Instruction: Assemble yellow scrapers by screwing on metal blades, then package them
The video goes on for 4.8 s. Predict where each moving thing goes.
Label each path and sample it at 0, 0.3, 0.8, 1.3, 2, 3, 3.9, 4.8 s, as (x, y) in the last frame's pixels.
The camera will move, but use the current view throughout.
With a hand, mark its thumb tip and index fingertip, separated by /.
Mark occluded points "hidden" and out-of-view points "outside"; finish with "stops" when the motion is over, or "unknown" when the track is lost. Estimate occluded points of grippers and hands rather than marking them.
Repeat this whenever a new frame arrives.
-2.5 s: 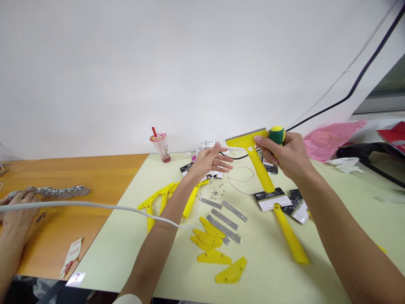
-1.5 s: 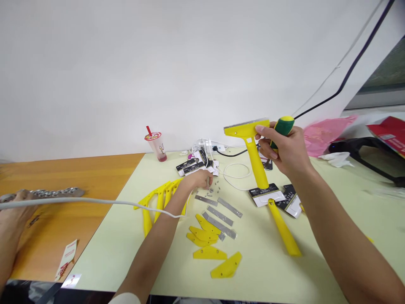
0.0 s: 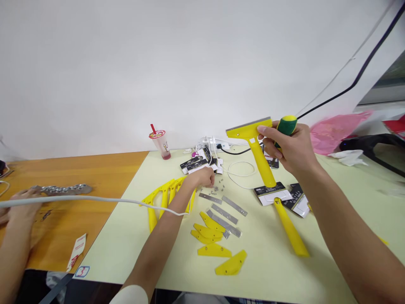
yellow scraper with metal blade: (255, 147) (255, 147) (254, 148) (235, 157) (225, 176) stops
green and yellow screwdriver: (283, 132) (284, 132) (279, 134) (254, 149) (240, 159) (239, 160) stops
left hand: (207, 187)/(211, 187) (203, 186)/(208, 187) (211, 179)/(215, 179) (201, 145)/(200, 143) (219, 155)/(224, 157) (217, 152)/(227, 157) (214, 155)/(229, 156) (210, 158)/(227, 159)
right hand: (258, 128)/(265, 140) (257, 128)/(264, 140) (255, 130)/(261, 140) (231, 143)/(241, 152) (220, 153)/(226, 159) (222, 153)/(228, 158) (222, 152)/(225, 159) (220, 153)/(225, 163)

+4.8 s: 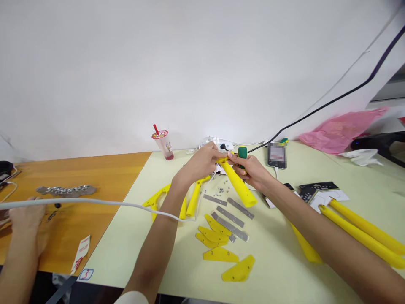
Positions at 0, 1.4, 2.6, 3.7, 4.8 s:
yellow scraper with metal blade: (233, 176) (231, 174) (246, 185) (239, 166) (237, 142)
green and yellow screwdriver: (242, 160) (249, 158) (249, 161) (260, 152) (271, 149)
left hand: (214, 158)/(233, 160) (218, 155)/(219, 146) (224, 182)/(233, 173) (224, 145)/(219, 138) (236, 155)/(248, 132)
right hand: (226, 153)/(230, 163) (229, 151)/(235, 158) (230, 165)/(234, 174) (239, 144)/(243, 155) (251, 135)/(253, 148)

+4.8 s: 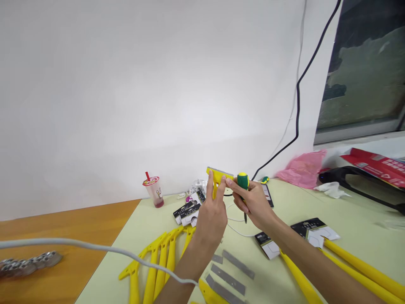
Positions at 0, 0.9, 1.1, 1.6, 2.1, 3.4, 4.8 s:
yellow scraper with metal blade: (218, 186) (188, 195) (176, 225) (171, 240) (177, 243) (186, 248) (185, 247)
green and yellow screwdriver: (244, 191) (235, 191) (224, 201) (218, 212) (219, 205) (210, 206) (208, 206)
left hand: (220, 198)/(226, 177) (188, 204)/(184, 175) (179, 226)/(175, 202) (172, 241)/(169, 216) (178, 242)/(176, 222) (187, 249)/(187, 226) (187, 249)/(187, 228)
right hand: (225, 180)/(231, 191) (226, 181)/(229, 182) (214, 205)/(219, 201) (212, 215)/(213, 212) (211, 208)/(215, 202) (206, 210)/(209, 198) (203, 213)/(207, 200)

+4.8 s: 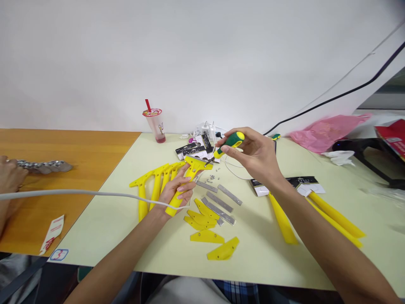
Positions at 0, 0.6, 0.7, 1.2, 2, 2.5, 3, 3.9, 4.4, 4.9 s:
yellow scraper with metal blade: (188, 177) (186, 179) (186, 178) (183, 176) stops
green and yellow screwdriver: (228, 144) (223, 151) (221, 152) (195, 143) (203, 139) (197, 146) stops
left hand: (190, 179)/(190, 164) (190, 178)/(191, 166) (190, 178)/(191, 165) (188, 177)/(186, 162) (182, 175)/(180, 158) (184, 177)/(182, 158) (186, 178)/(183, 160) (183, 176)/(179, 158) stops
right hand: (222, 150)/(225, 138) (217, 161)/(219, 145) (216, 164)/(216, 147) (184, 147)/(186, 131) (197, 144)/(199, 139) (195, 152)/(191, 149) (196, 149)/(196, 146) (195, 147)/(194, 145) (196, 149)/(192, 146) (193, 149)/(190, 143)

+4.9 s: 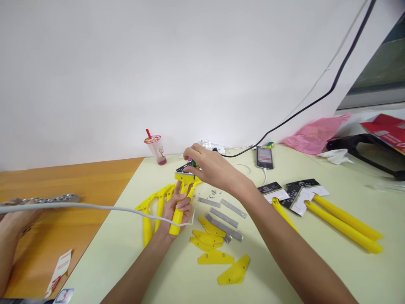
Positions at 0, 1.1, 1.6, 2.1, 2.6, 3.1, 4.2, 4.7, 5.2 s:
green and yellow screwdriver: (194, 162) (196, 165) (198, 166) (212, 159) (210, 177) (208, 178) (210, 167) (207, 157) (201, 159)
right hand: (190, 167)/(186, 163) (191, 170)/(192, 166) (195, 171)/(194, 170) (207, 168)/(208, 167) (209, 181)/(209, 181) (206, 183)/(206, 181) (204, 169)/(210, 169) (199, 160)/(203, 160) (192, 164)/(197, 162)

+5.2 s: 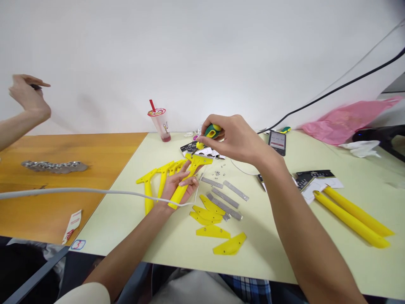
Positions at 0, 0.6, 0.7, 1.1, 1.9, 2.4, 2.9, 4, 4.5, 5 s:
green and yellow screwdriver: (209, 135) (208, 136) (208, 136) (208, 137) (208, 138) (206, 139) (203, 141) (204, 137) (198, 141) (189, 146)
left hand: (190, 173)/(189, 161) (189, 173)/(190, 158) (190, 173)/(190, 158) (191, 173)/(191, 158) (192, 173)/(190, 157) (191, 173)/(190, 157) (195, 174)/(191, 159) (198, 176)/(194, 162) (192, 173)/(188, 160) (192, 175)/(188, 160)
right hand: (199, 139)/(204, 138) (199, 140)/(203, 139) (199, 140)/(202, 140) (200, 142)/(203, 140) (200, 145)/(202, 143) (197, 146)/(198, 144) (195, 148)/(197, 146) (196, 140)/(198, 135) (190, 146)/(192, 144) (183, 152)/(182, 148)

